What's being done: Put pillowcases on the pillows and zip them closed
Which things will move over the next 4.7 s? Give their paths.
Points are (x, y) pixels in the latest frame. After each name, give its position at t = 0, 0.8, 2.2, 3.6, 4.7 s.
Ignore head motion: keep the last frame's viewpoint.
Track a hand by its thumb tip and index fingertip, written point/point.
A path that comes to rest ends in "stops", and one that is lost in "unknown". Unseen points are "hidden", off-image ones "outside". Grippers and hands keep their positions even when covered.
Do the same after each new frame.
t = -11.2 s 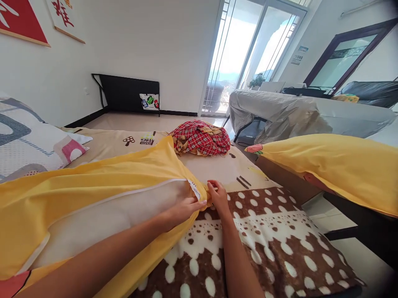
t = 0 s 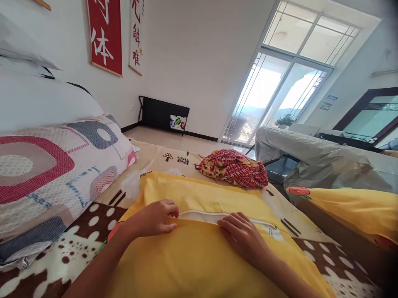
pillow in yellow carrot-print pillowcase: (202, 240) (225, 247) (223, 239) stops
left hand: (171, 224)/(173, 222) (165, 226)/(167, 231) (275, 239)/(279, 241) (271, 245)/(269, 243) (285, 228)/(279, 228)
right hand: (224, 227)/(218, 227) (286, 234)/(280, 232) (287, 238)/(282, 235) (280, 238)/(284, 244) (289, 228)/(298, 239)

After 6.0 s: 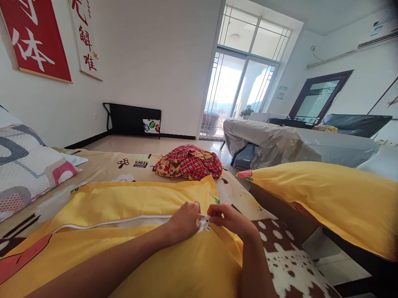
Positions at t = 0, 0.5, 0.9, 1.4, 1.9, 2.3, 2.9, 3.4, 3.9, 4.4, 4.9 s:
pillow in yellow carrot-print pillowcase: (137, 243) (137, 243) (138, 244) (143, 246) (145, 248) (146, 249) (146, 250) (143, 249) (130, 246) (124, 240) (120, 242)
left hand: (198, 215)/(199, 217) (186, 219)/(187, 219) (181, 223)/(186, 219) (171, 216)/(171, 218) (169, 219)/(167, 219) (170, 217)/(169, 218) (152, 217)/(151, 222) (129, 220)/(122, 229) (132, 225)/(131, 231) (123, 222)/(121, 234) (99, 223)/(88, 237)
right hand: (211, 220)/(212, 223) (212, 220)/(210, 223) (193, 226)/(189, 226) (192, 223)/(185, 223) (179, 224)/(174, 233) (183, 218)/(177, 219) (182, 221)/(184, 227) (183, 221)/(183, 229) (142, 227)/(142, 230) (136, 227)/(134, 235) (139, 223)/(138, 234)

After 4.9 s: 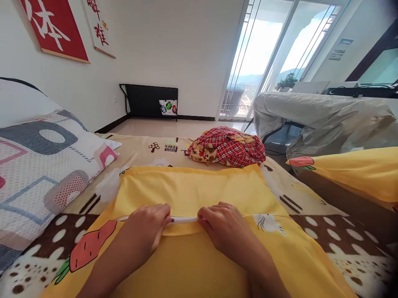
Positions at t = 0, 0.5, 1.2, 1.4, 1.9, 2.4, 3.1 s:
left hand: (167, 215)/(161, 229) (135, 219)/(126, 231) (114, 221)/(109, 228) (107, 220)/(105, 226) (103, 220)/(98, 226) (112, 213)/(105, 220) (111, 227)/(113, 222)
right hand: (205, 217)/(206, 227) (204, 216)/(204, 227) (203, 217)/(204, 228) (203, 217)/(204, 228) (201, 219)/(203, 224) (203, 215)/(206, 223) (204, 209)/(208, 219)

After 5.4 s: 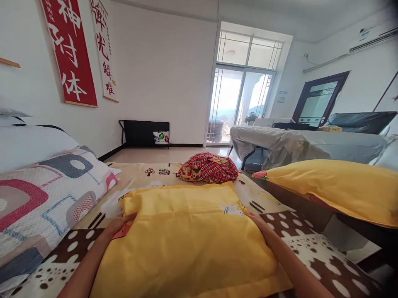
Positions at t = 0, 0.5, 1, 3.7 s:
pillow in yellow carrot-print pillowcase: (185, 238) (176, 237) (180, 233) (180, 237)

